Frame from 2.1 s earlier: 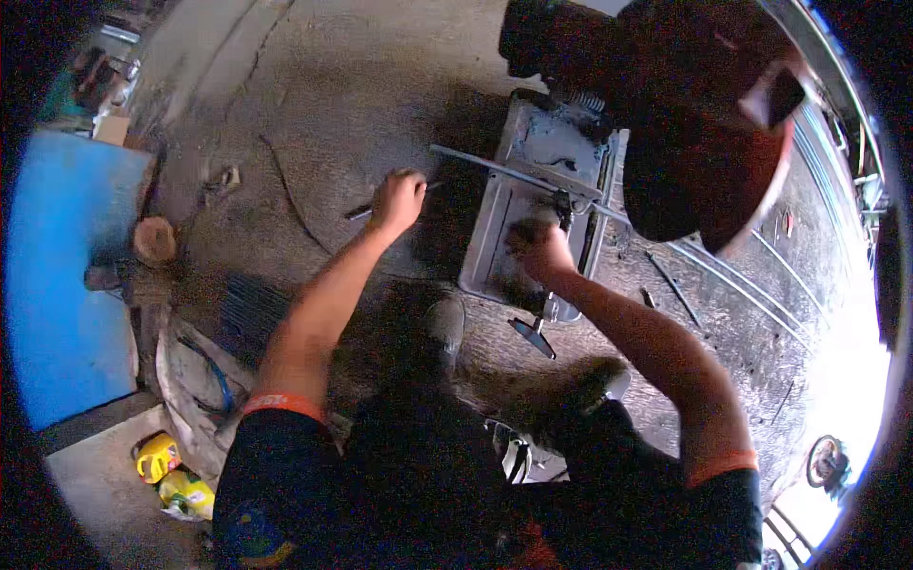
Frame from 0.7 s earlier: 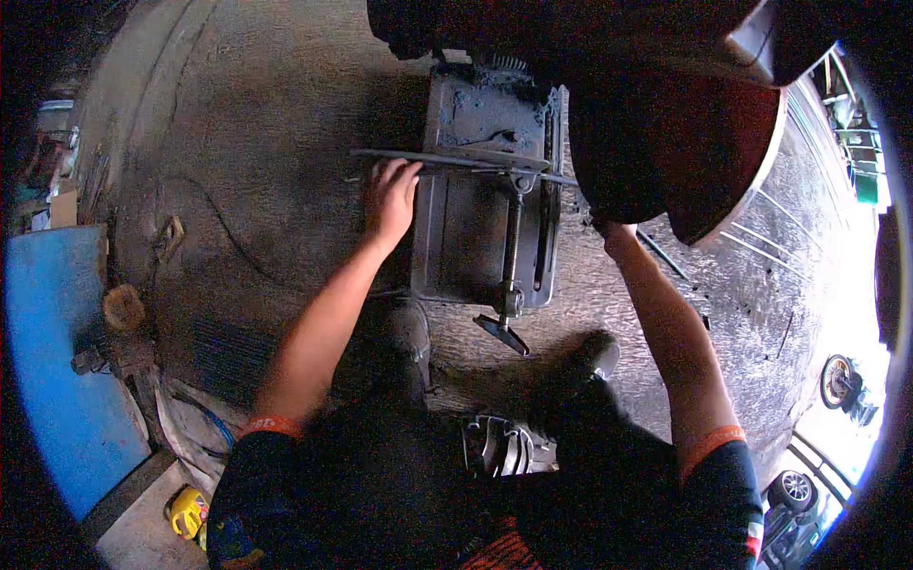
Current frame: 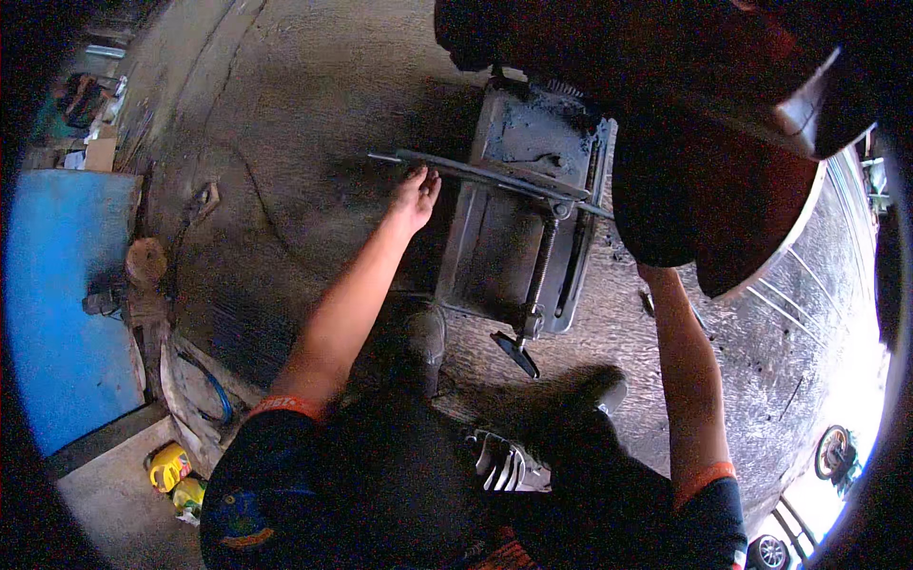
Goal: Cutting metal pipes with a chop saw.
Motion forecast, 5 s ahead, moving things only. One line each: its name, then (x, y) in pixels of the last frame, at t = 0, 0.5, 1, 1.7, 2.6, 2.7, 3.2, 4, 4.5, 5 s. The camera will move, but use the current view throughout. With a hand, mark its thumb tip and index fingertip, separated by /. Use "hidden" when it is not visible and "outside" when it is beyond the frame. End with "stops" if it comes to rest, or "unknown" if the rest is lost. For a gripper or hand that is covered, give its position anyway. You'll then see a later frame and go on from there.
short metal pipe: (435, 170) (451, 176) (470, 174) stops
left hand: (421, 167)/(421, 168) (441, 175)/(442, 177) (459, 172)/(461, 174) stops
right hand: (639, 215)/(641, 214) (645, 217)/(648, 216) (647, 218)/(649, 217) (648, 223)/(649, 220) stops

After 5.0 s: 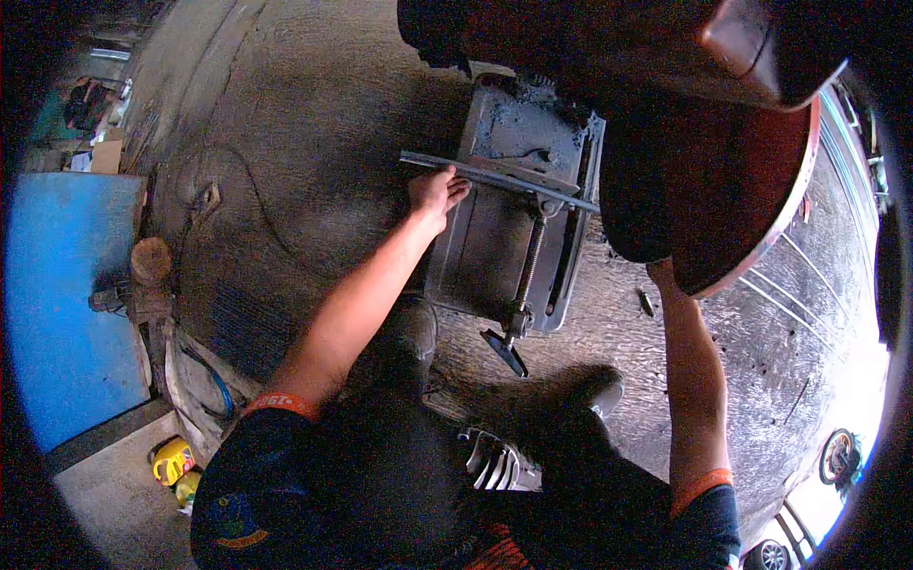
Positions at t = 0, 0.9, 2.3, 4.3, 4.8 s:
red chop saw: (689, 121) (689, 121) (600, 158) (725, 127) (731, 148)
long metal pipe: (588, 207) (592, 207) (550, 210) (550, 210) (604, 210)
short metal pipe: (468, 174) (468, 172) (500, 181) (482, 174) (475, 175)
left hand: (451, 167)/(456, 172) (451, 166)/(456, 171) (471, 164)/(476, 172) (466, 167)/(471, 173) (462, 170)/(465, 175)
right hand: (650, 227)/(652, 220) (652, 226)/(654, 219) (646, 241)/(667, 177) unknown

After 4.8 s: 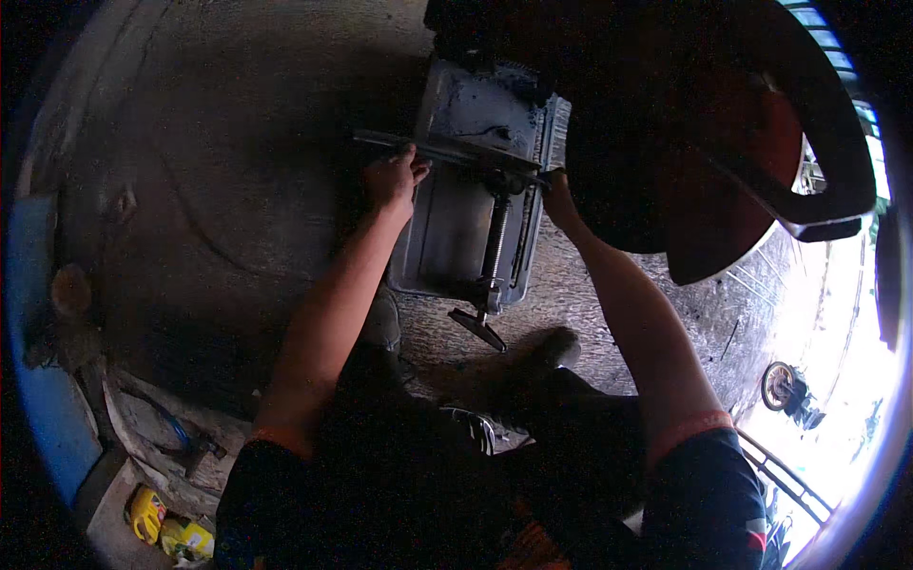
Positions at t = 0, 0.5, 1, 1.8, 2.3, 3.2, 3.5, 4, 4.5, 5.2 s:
red chop saw: (678, 128) (678, 128) (678, 128) (678, 128) (678, 128) (684, 124) (663, 137) (612, 171) (598, 172) (593, 170)
short metal pipe: (425, 152) (427, 152) (426, 153) (426, 152) (429, 150) (433, 151) (438, 150) (445, 157) hidden hidden
left hand: (412, 147)/(413, 152) (413, 147)/(414, 151) (413, 146)/(418, 153) (414, 146)/(417, 152) (414, 145)/(418, 154) (417, 142)/(422, 151) (416, 141)/(421, 150) (430, 144)/(423, 160) (434, 139)/(426, 145) (433, 134)/(425, 142)
right hand: (547, 187)/(546, 175) (561, 182)/(561, 173) (560, 184)/(560, 174) (569, 185)/(570, 175) (641, 185)/(646, 171) (782, 127)/(793, 117) (778, 157)/(794, 140) (674, 343)/(676, 320) (627, 379)/(629, 353) (609, 387)/(614, 360)

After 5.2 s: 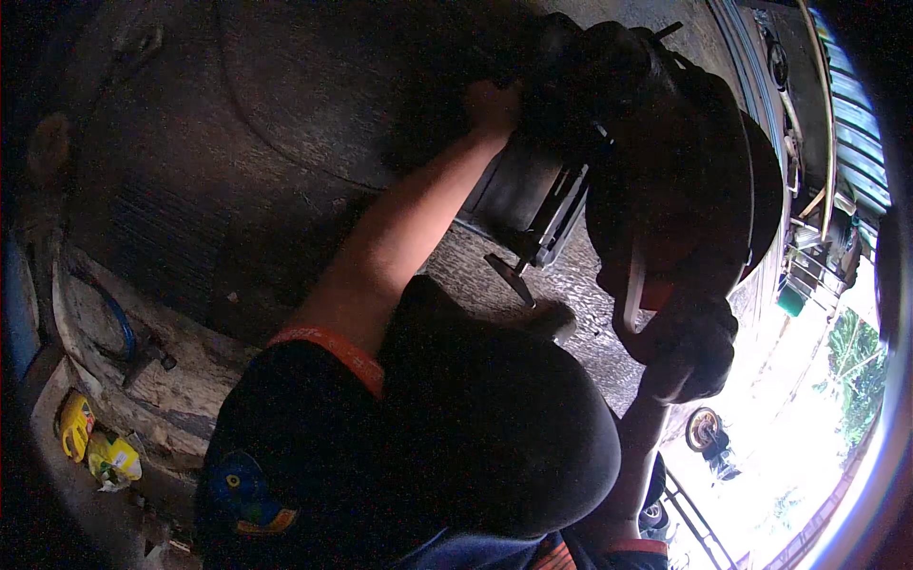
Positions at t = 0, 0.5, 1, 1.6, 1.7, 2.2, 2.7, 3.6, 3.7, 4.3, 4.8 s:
red chop saw: (673, 178) (676, 183) (678, 183) (675, 183) (675, 183) (674, 183) (677, 183) (676, 185) (677, 184) (685, 170) (697, 192)
left hand: (520, 84)/(505, 88) (519, 88)/(508, 91) (520, 86)/(507, 91) (521, 88)/(504, 95) (522, 86)/(507, 91) (518, 88)/(504, 91) (517, 84)/(502, 82) (518, 87)/(506, 82) (517, 88)/(505, 83) (365, 71)/(367, 67) (431, 49)/(428, 30)
right hand: (688, 349)/(695, 327) (691, 347)/(695, 327) (692, 349)/(695, 326) (688, 356)/(690, 330) (687, 356)/(690, 329) (687, 349)/(691, 326) (682, 347)/(689, 318) (674, 350)/(676, 324) (673, 354)/(675, 325) (668, 338)/(673, 326) (640, 308)/(675, 277)

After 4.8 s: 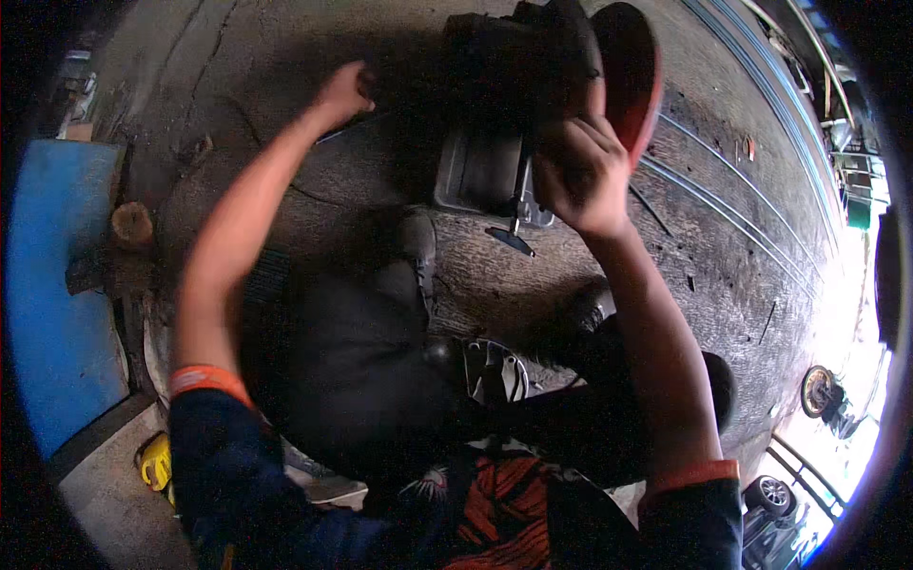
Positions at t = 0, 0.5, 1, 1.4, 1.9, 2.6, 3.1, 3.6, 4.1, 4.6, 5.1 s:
red chop saw: (578, 78) (580, 75) (581, 71) (583, 73) (585, 74) (585, 69) (585, 61) (576, 62) (568, 67) (581, 70) (606, 104)
left hand: (376, 95)/(370, 85) (503, 230)/(505, 236) (524, 271)/(517, 275) (539, 310)/(535, 300) (537, 324)/(530, 316) (497, 242)/(506, 246) (503, 227)/(513, 233) (507, 227)/(518, 231) (489, 229)/(508, 226) (508, 223)/(515, 224) (527, 173)/(513, 174)
right hand: (547, 175)/(546, 130) (530, 157)/(535, 127) (525, 166)/(534, 126) (531, 160)/(541, 128) (533, 158)/(541, 132) (530, 144)/(534, 114) (538, 109)/(539, 86) (543, 112)/(543, 91) (570, 90)/(575, 47) (557, 8)/outside outside/(580, 3)

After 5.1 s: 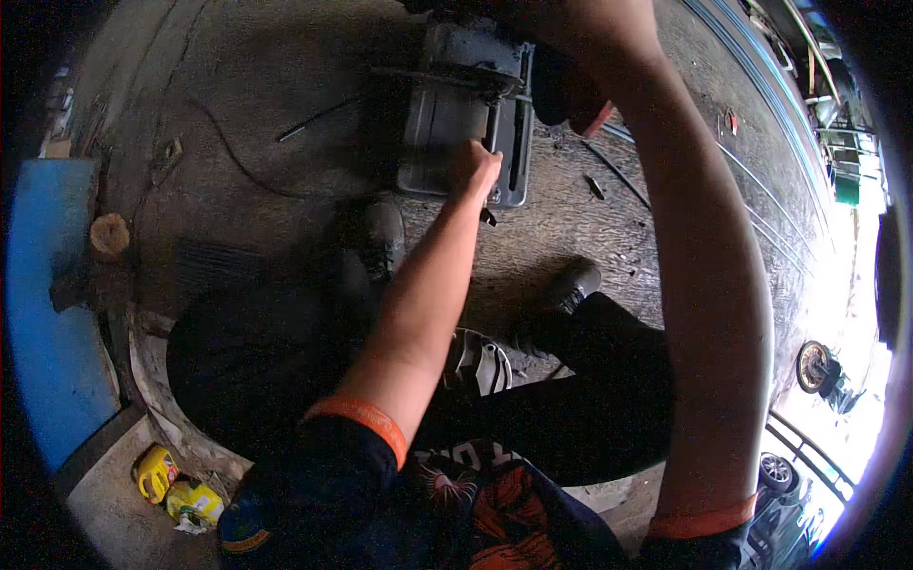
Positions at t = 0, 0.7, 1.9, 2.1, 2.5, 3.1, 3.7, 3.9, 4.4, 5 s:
red chop saw: (564, 64) (571, 104) (576, 95) (576, 95) (567, 28) stops
left hand: (496, 153)/(482, 155) (492, 154)/(482, 150) (488, 213)/(491, 212) (493, 215)/(480, 206) (436, 195)/(446, 196) (465, 215)/(482, 224) (460, 209)/(488, 222) (465, 217)/(478, 223) (457, 221)/(468, 218) (470, 227)/(476, 221)
right hand: outside outside outside outside (495, 232)/(517, 203) (452, 207)/(476, 214) (461, 201)/(470, 219) (458, 205)/(469, 209) (468, 209)/(467, 214) (469, 217)/(466, 217)

